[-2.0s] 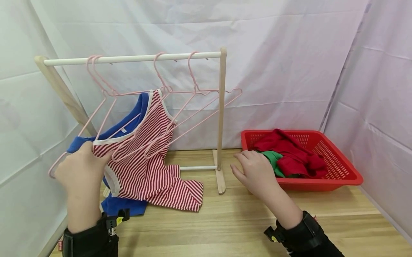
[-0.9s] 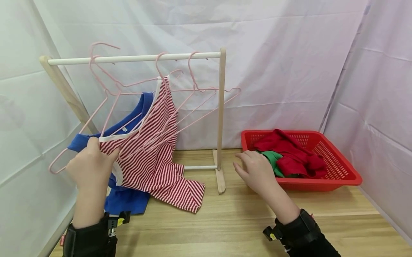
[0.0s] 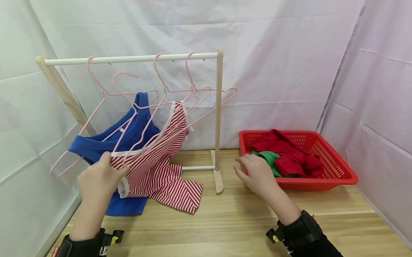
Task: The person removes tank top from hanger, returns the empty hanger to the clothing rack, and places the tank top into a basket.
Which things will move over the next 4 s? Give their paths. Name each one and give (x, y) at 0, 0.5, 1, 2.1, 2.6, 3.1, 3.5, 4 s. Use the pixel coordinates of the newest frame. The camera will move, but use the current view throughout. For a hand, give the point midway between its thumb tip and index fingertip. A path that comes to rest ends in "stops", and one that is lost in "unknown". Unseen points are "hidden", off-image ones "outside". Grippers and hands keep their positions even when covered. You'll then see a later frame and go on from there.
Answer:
red and white striped tank top: (156, 163) (158, 165) (160, 170) (166, 177) (175, 182) (185, 184) (191, 186) (195, 185)
pink wire hanger: (144, 124) (146, 130) (150, 139) (164, 156) (176, 162) (187, 163) (195, 163) (207, 161)
left hand: (117, 169) (121, 172) (125, 177) (131, 191) (140, 195) (153, 197) (160, 196) (165, 192)

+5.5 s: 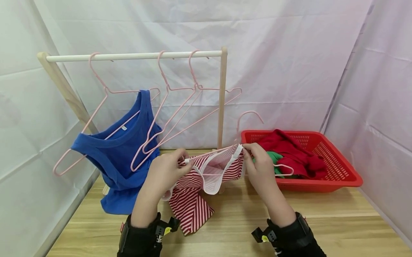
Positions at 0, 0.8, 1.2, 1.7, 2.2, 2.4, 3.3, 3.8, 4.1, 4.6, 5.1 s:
red and white striped tank top: (198, 182) (200, 178) (200, 176) (201, 178) (201, 181) (201, 181) (206, 187) (206, 187) (205, 187) stops
pink wire hanger: (235, 150) (242, 148) (246, 148) (247, 146) (242, 149) (242, 150) (217, 142) (206, 139) (197, 137) (187, 135) (176, 126)
left hand: (189, 164) (180, 158) (175, 157) (174, 158) (186, 163) (184, 162) (156, 156) (140, 157) (129, 159) (117, 162) (109, 160)
right hand: (242, 150) (253, 147) (256, 146) (259, 145) (253, 147) (253, 146) (257, 144) (259, 143) (260, 143) (258, 145) (249, 153)

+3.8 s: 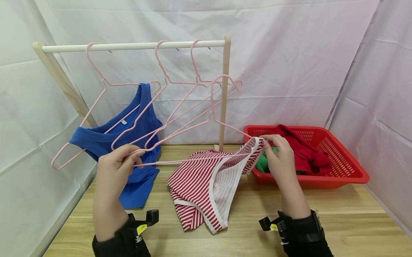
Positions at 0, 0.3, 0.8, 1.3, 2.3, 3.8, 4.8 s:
red and white striped tank top: (207, 183) (207, 183) (206, 183) (206, 186) (205, 191) stops
pink wire hanger: (207, 133) (199, 131) (188, 130) (176, 120) (134, 101) (71, 101) (123, 91)
left hand: (139, 152) (129, 154) (116, 157) (108, 155) (82, 161) (51, 178) (84, 149)
right hand: (263, 139) (263, 138) (261, 141) (252, 148) (253, 147) (246, 151) (233, 159)

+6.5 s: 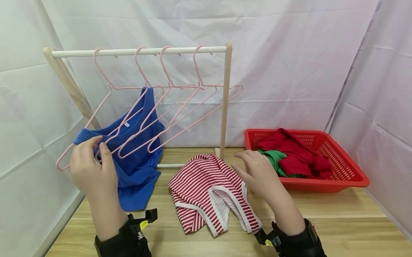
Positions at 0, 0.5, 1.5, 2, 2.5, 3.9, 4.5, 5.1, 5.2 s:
red and white striped tank top: (209, 191) (209, 191) (209, 191) (203, 190) (204, 189) (209, 181) (212, 170) (232, 164) (239, 161)
left hand: (97, 141) (126, 142) (190, 161) (190, 175) (189, 181) (192, 182) (189, 174) (191, 178) (192, 179)
right hand: (233, 162) (222, 174) (202, 192) (203, 203) (207, 206) (220, 176) (228, 159) (259, 153) (268, 150)

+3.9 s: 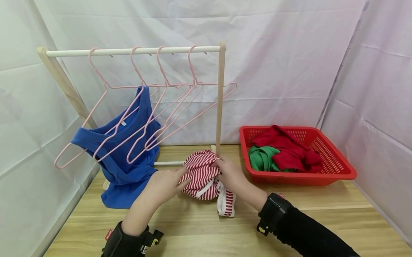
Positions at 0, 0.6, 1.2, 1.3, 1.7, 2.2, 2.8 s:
red and white striped tank top: (205, 177) (207, 166) (227, 160) (233, 157) (258, 142) (268, 136) hidden
left hand: (188, 178) (186, 171) (188, 174) (188, 175) (190, 176) (200, 174) unknown
right hand: (216, 173) (223, 156) (253, 149) (261, 146) (286, 130) (293, 122) unknown

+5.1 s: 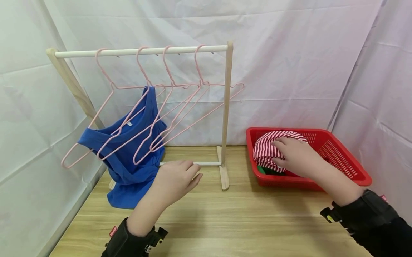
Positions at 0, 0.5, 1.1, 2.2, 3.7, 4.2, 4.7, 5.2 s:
blue tank top: (128, 148) (128, 148) (128, 148) (128, 148) (131, 147) (135, 156) (139, 164) (145, 172)
pink wire hanger: (117, 104) (117, 104) (117, 104) (117, 104) (111, 103) (118, 120) (132, 134) (151, 148)
left hand: (198, 173) (174, 173) (138, 166) (95, 129) (79, 151) (90, 163) (105, 167) (118, 175)
right hand: (273, 153) (255, 162) (245, 168) (242, 165) (231, 168) (236, 171) (238, 172) (241, 169)

